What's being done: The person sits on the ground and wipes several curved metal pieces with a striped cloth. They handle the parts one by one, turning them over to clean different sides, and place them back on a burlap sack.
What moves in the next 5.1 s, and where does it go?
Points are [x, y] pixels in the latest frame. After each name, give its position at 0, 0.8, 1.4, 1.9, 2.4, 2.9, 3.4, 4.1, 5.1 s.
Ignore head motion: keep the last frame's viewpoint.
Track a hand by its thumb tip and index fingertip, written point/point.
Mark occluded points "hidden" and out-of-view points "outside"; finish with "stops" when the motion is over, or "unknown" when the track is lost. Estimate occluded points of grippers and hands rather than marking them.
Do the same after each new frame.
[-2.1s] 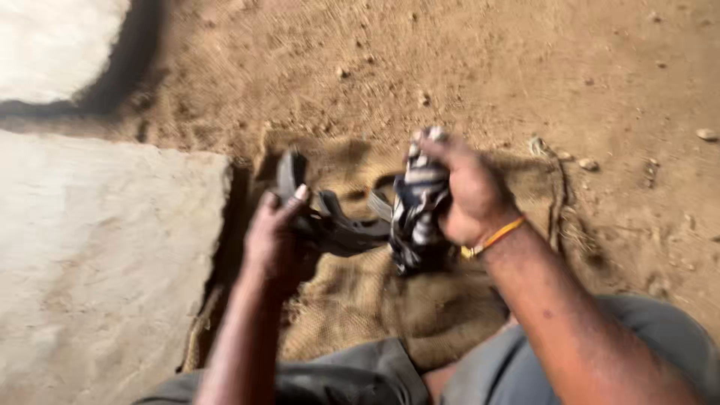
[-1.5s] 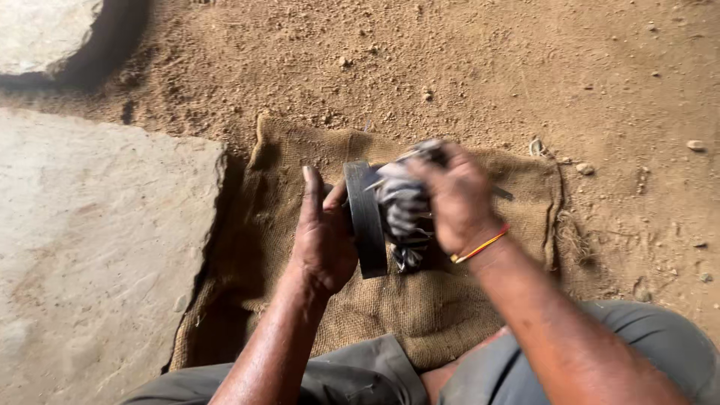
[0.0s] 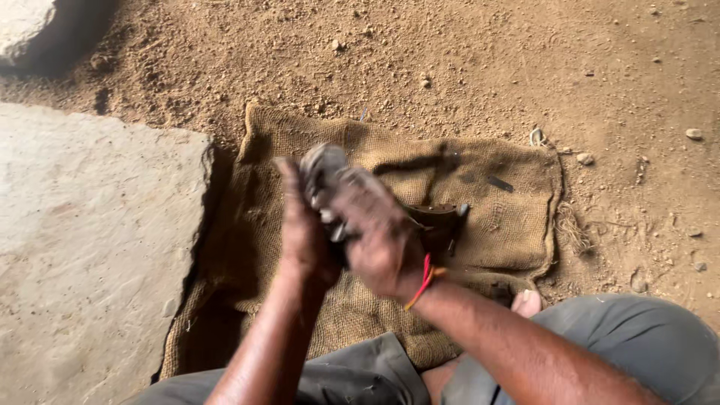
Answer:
striped cloth: [326, 186] [403, 206] [360, 194] [384, 200] [338, 217] [355, 232] [393, 198] [410, 224] [412, 242]
curved metal brake shoe: [328, 231] [376, 213] [339, 184] [344, 203] [317, 193] [319, 189] [363, 174] [390, 169] [390, 203]
left hand: [278, 166]/[339, 170] [359, 182]/[376, 183] [345, 170]/[353, 168] [343, 166]/[345, 172] [304, 158]/[312, 171] [293, 143]/[319, 143] [368, 202]/[368, 187] [371, 322]/[302, 265] [341, 312]/[311, 263]
right hand: [359, 220]/[334, 204] [407, 162]/[412, 157] [365, 203]/[353, 192] [384, 169]/[377, 160] [359, 231]/[339, 221] [362, 258]/[351, 222] [390, 205]/[400, 195] [392, 183]/[405, 170] [390, 216]/[401, 198]

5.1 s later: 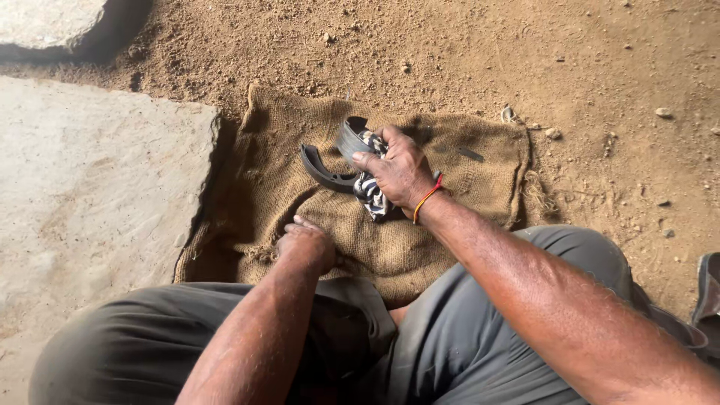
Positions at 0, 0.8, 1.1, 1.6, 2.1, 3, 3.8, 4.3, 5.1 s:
striped cloth: [372, 180] [357, 169] [331, 142] [301, 161] [314, 174] [319, 169] [319, 176] [329, 171] [325, 183]
curved metal brake shoe: [353, 146] [340, 121] [306, 127] [289, 128] [302, 132] [312, 136] [308, 148] [313, 148] [316, 152]
left hand: [323, 256]/[298, 215] [331, 257]/[291, 213] [292, 127]/[309, 143] [272, 119]/[290, 129] [302, 130]/[303, 128] [297, 123]/[312, 145] [295, 131]/[306, 155] [298, 137]/[311, 159] [302, 140]/[317, 157]
right hand: [353, 157]/[364, 143] [340, 139]/[352, 125] [317, 155]/[330, 143] [299, 188]/[296, 157] [313, 175]/[308, 163] [329, 179]/[313, 167] [333, 182]/[307, 140] [348, 183]/[324, 138] [350, 193]/[321, 146]

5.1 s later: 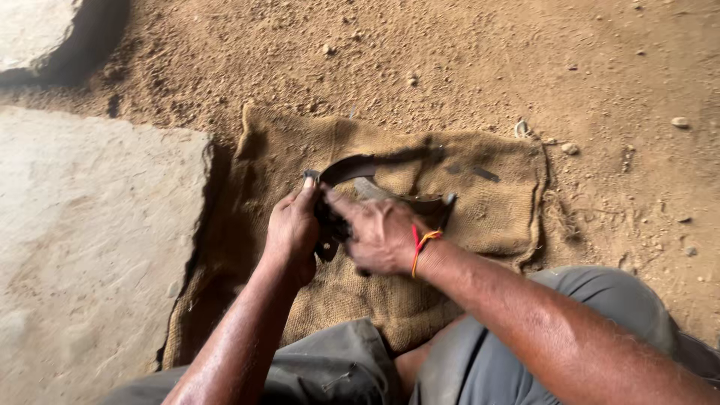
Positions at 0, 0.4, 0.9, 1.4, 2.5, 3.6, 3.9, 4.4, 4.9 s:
striped cloth: [335, 223] [401, 193] [373, 186] [371, 224] [369, 194] [356, 233] [357, 233] [356, 224] [335, 135]
curved metal brake shoe: [325, 191] [320, 181] [344, 186] [302, 172] [274, 194] [288, 195] [296, 194] [295, 196] [301, 195]
curved metal brake shoe: hidden [349, 212] [349, 212] hidden [327, 129] [317, 190] [325, 187] [323, 189] [332, 189]
left hand: [309, 179]/[326, 195] [302, 176]/[318, 190] [331, 187]/[355, 191] [292, 170]/[309, 178] [260, 168]/[290, 180] [289, 175]/[305, 177] [295, 177]/[311, 183] [286, 175]/[306, 172] [289, 173]/[321, 174]
right hand: [364, 234]/[330, 181] [400, 163]/[409, 149] [368, 159]/[367, 156] [370, 214]/[358, 214] [351, 139]/[341, 132] [331, 185]/[321, 190] [338, 183]/[327, 186] [333, 185]/[333, 180] [351, 139]/[341, 127]

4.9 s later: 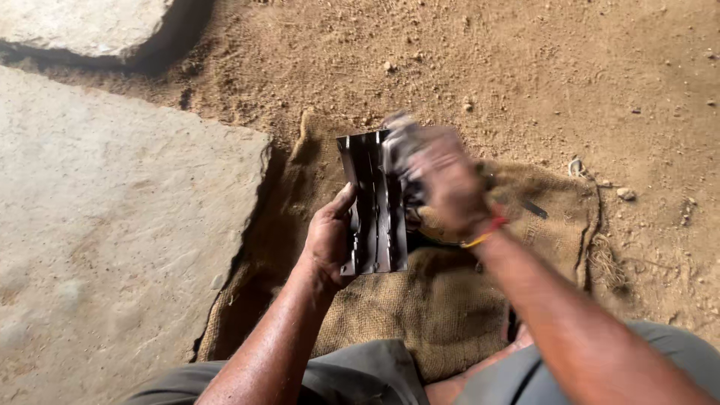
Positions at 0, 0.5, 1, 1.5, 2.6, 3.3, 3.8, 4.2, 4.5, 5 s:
striped cloth: [403, 152] [395, 230] [377, 195] [380, 165] [350, 236] [376, 242] [379, 193] [415, 157] [397, 173] [397, 196]
curved metal brake shoe: [359, 206] [340, 200] [354, 207] [363, 212] [340, 185] [339, 186] [372, 217] [366, 217] [364, 217] [360, 218]
curved metal brake shoe: [388, 204] [366, 194] [379, 214] [397, 220] [358, 179] [363, 183] [399, 233] [391, 218] [391, 229] [386, 224]
left hand: [350, 183]/[381, 188] [333, 180]/[349, 175] [338, 182]/[357, 170] [344, 175]/[375, 173] [320, 168]/[361, 178] [320, 168]/[365, 174] [364, 190]/[384, 188] [357, 187]/[392, 194] [353, 186]/[385, 193] [350, 183]/[371, 181]
right hand: [418, 158]/[409, 145] [402, 224]/[387, 216] [383, 207]/[382, 189] [394, 176]/[386, 160] [377, 248]/[359, 252] [403, 239]/[384, 241] [400, 197]/[393, 196] [421, 164]/[422, 156] [407, 210]/[382, 202] [383, 225]/[377, 226]

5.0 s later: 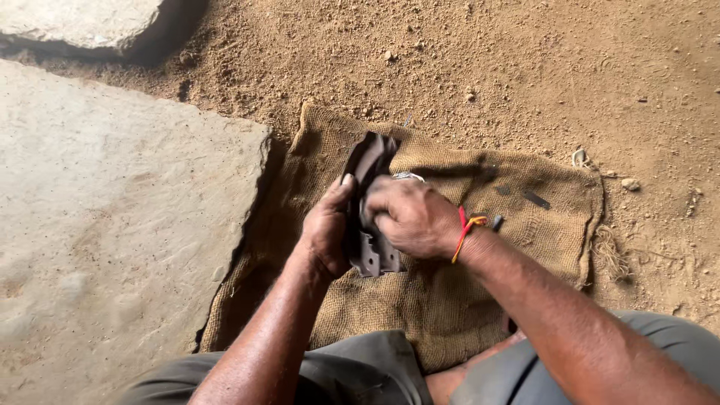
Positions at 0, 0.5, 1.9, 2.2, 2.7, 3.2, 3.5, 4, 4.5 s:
striped cloth: [394, 186] [387, 223] [413, 171] [425, 146] [411, 173] [386, 166] [371, 169] [392, 227] [388, 139]
curved metal brake shoe: [357, 208] [334, 186] [378, 218] [370, 212] [367, 214] [360, 211] [357, 213] [324, 190] [350, 191]
curved metal brake shoe: [382, 214] [360, 180] [395, 230] [384, 210] [380, 212] [382, 227] [377, 235] [344, 190] [380, 213]
left hand: [346, 173]/[367, 171] [323, 163]/[349, 159] [408, 228]/[403, 206] [380, 222]/[377, 201] [384, 216]/[373, 195] [358, 164]/[381, 180] [338, 162]/[376, 178] [296, 156]/[341, 167] [378, 183]/[378, 181]
right hand: [380, 215]/[374, 216] [381, 200]/[368, 202] [428, 126]/[421, 127] [442, 125]/[426, 122] [441, 135]/[439, 137] [387, 174]/[394, 151] [388, 201]/[364, 190] [411, 234]/[387, 237] [386, 173]/[365, 143]

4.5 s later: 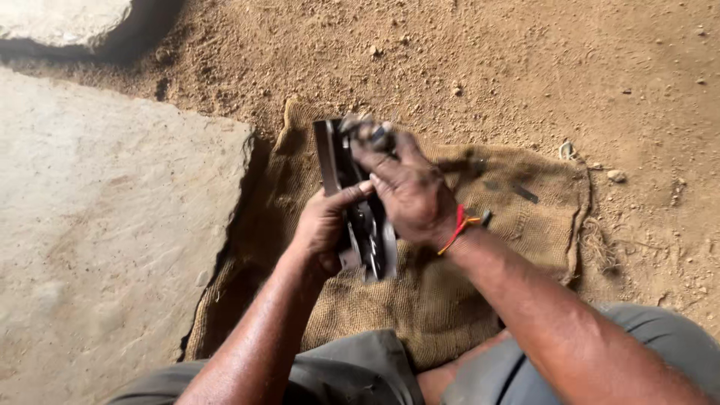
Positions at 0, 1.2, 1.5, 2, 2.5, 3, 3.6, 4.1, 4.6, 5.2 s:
striped cloth: [371, 137] [398, 191] [373, 253] [420, 196] [403, 173] [356, 204] [383, 185] [345, 228] [362, 186] [374, 184]
curved metal brake shoe: [336, 191] [312, 181] [291, 178] [291, 188] [342, 182] [339, 187] [349, 213] [336, 185] [339, 191] [353, 208]
curved metal brake shoe: [367, 214] [350, 200] [327, 190] [308, 211] [323, 267] stops
left hand: [364, 183]/[365, 181] [338, 169]/[339, 177] [320, 164]/[318, 169] [306, 197]/[277, 195] [318, 155]/[353, 174] [320, 160]/[345, 183] [337, 164]/[359, 180] [321, 160]/[335, 168] [325, 149]/[339, 163] [348, 163]/[365, 176]
right hand: [371, 173]/[348, 143] [406, 149]/[384, 147] [366, 245]/[358, 251] [434, 141]/[417, 145] [449, 113]/[417, 105] [362, 221]/[344, 209] [393, 157]/[387, 134] [358, 239]/[352, 238] [375, 198]/[355, 188] [380, 200]/[362, 184]

